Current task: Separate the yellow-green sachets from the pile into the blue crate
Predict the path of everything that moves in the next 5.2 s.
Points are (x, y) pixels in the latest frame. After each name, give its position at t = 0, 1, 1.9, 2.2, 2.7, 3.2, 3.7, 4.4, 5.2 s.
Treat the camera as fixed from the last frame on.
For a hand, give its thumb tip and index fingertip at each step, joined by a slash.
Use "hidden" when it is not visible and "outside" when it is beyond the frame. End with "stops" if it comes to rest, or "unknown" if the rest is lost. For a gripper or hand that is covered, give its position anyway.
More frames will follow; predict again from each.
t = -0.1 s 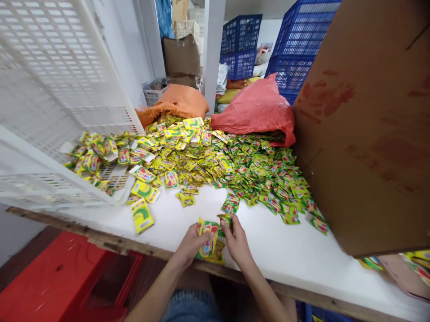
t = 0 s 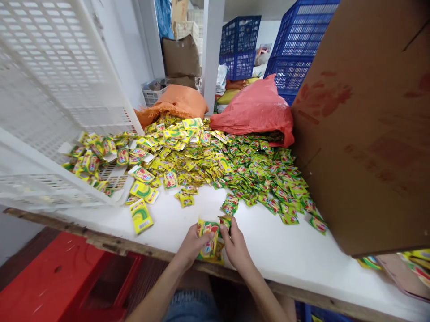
yellow-green small box: (208, 239) (221, 240) (244, 244) (243, 250) (238, 250) (238, 251) (238, 254) hidden hidden
yellow-green small box: (141, 216) (141, 216) (141, 216) (141, 216) (141, 216) (141, 216) (141, 216) (151, 211) (181, 235)
green sachet: (226, 221) (233, 229) hidden hidden hidden hidden hidden hidden hidden
left hand: (215, 231)/(217, 225) (238, 255)/(236, 251) (259, 246)/(259, 236) (246, 244)/(237, 225) (237, 240)/(239, 231) (239, 237)/(242, 238) (239, 246)/(244, 241) (158, 213)/(146, 202) (183, 224)/(188, 223)
right hand: (223, 225)/(221, 220) (230, 232)/(226, 230) (250, 241)/(245, 241) (256, 246)/(256, 239) (249, 240)/(246, 231) (246, 239)/(243, 239) (245, 246)/(241, 242) (259, 259)/(258, 253) (233, 200)/(237, 201)

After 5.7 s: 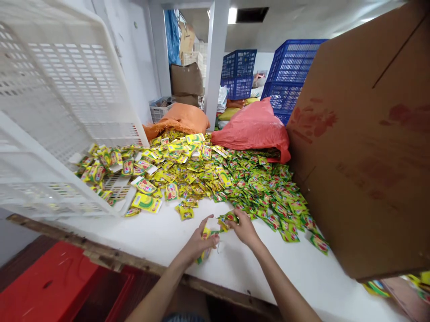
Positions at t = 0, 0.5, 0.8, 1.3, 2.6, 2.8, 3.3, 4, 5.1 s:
yellow-green small box: (205, 245) (225, 262) (220, 256) (220, 257) (222, 258) (219, 260) (218, 262) (218, 262) hidden
yellow sachet: hidden (245, 228) (247, 233) (236, 240) hidden hidden hidden hidden hidden
green sachet: (230, 218) (243, 231) (247, 230) (235, 237) hidden hidden hidden hidden hidden
left hand: (220, 238)/(218, 223) (231, 246)/(235, 238) (231, 245)/(233, 239) (234, 245)/(234, 236) (236, 264)/(237, 242) (232, 263)/(234, 247) (219, 254)/(219, 250) (218, 250)/(220, 249) (146, 208)/(154, 194)
right hand: (228, 219)/(229, 218) (244, 228)/(242, 228) (245, 226)/(248, 233) (237, 241)/(235, 240) (231, 248)/(227, 247) (229, 254)/(224, 253) (229, 252)/(224, 251) (226, 252)/(220, 249) unknown

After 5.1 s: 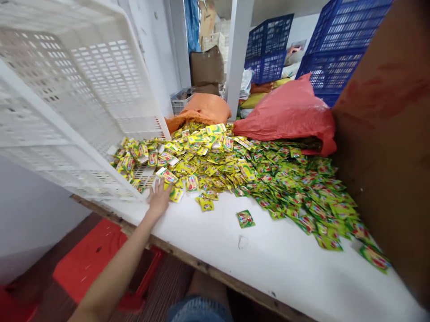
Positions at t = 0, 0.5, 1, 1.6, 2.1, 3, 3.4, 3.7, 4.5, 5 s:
yellow-green small box: (171, 191) (198, 216) (206, 205) (217, 228) (224, 235) (241, 250) (242, 254) (243, 260) (241, 259) (244, 255)
green sachet: (245, 218) (242, 218) (237, 219) (237, 231) (253, 265) (256, 243) (259, 249) (262, 260) (260, 253) (258, 254)
left hand: (169, 197)/(175, 185) (201, 216)/(201, 211) (211, 211)/(211, 207) (223, 232)/(225, 229) unknown

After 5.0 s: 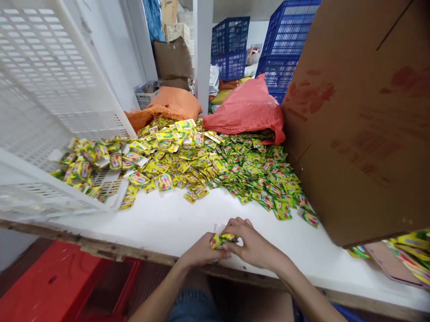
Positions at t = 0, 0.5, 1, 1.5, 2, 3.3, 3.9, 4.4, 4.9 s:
green sachet: (228, 239) (219, 234) (217, 233) (214, 237) hidden hidden hidden hidden hidden
left hand: (229, 257)/(226, 253) (232, 248)/(230, 239) (230, 248)/(228, 241) (228, 248)/(227, 240) (222, 244)/(213, 225) (215, 240)/(216, 232) (214, 239)/(218, 234) (214, 236)/(218, 235) (214, 242)/(216, 241)
right hand: (228, 245)/(222, 240) (221, 231)/(226, 239) (221, 235)/(224, 241) (218, 237)/(217, 241) (229, 240)/(228, 231) (224, 239)/(220, 230) (223, 240)/(217, 234) (223, 239)/(218, 234) (223, 245)/(219, 241)

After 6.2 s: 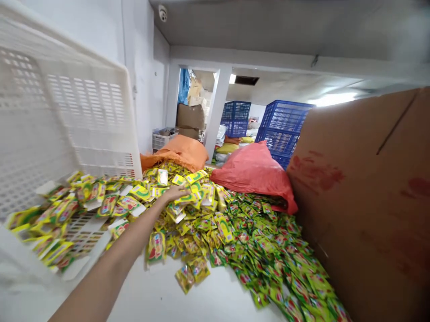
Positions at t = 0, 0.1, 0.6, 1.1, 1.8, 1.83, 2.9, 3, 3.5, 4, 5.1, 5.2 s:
yellow-green small box: hidden hidden hidden (231, 236) (228, 238) (228, 239) outside outside outside outside outside outside
yellow sachet: hidden hidden hidden hidden hidden hidden hidden hidden hidden (238, 300) outside outside
yellow-green small box: hidden hidden (206, 285) (180, 310) outside stops
left hand: (193, 193)/(188, 191) (198, 207)/(195, 202) (194, 239)/(195, 222) outside outside outside outside/(190, 294) outside/(203, 317) outside outside outside outside
right hand: (282, 291)/(279, 272) (280, 285)/(273, 272) (223, 251)/(227, 236) (227, 267)/(227, 253) (223, 252)/(234, 235) (223, 252)/(233, 236) outside outside (219, 248)/(220, 236) (233, 301)/(232, 292) outside outside

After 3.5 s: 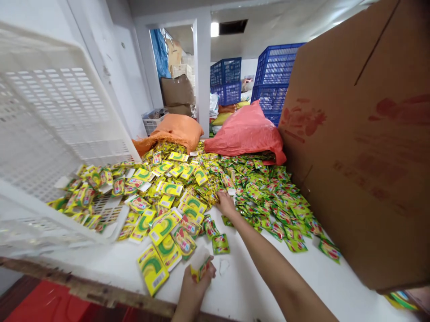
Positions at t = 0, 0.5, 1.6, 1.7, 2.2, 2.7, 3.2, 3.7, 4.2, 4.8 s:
yellow-green small box: (200, 262) (203, 262) (218, 285) (218, 285) (218, 290) (217, 292) (231, 294) (229, 294) (228, 294) (228, 298)
yellow sachet: hidden (230, 227) (233, 257) (238, 256) (222, 272) (220, 268) hidden hidden hidden hidden
green sachet: (220, 244) (220, 244) (232, 263) (235, 265) (224, 277) (223, 272) hidden hidden hidden hidden
left hand: (214, 267)/(213, 259) (215, 263)/(214, 256) (232, 290)/(230, 285) (233, 291)/(231, 287) (233, 294)/(230, 293) (232, 292)/(232, 292) (247, 294)/(243, 285) (231, 284)/(219, 256) (225, 281)/(226, 265) (226, 279)/(229, 276)
right hand: (216, 200)/(216, 192) (226, 227)/(226, 224) (234, 262)/(234, 257) (237, 259)/(236, 253) (226, 272)/(226, 274) (223, 269)/(224, 268) (239, 280)/(238, 288) (239, 286)/(235, 271) (240, 279)/(234, 264) (236, 281)/(230, 277)

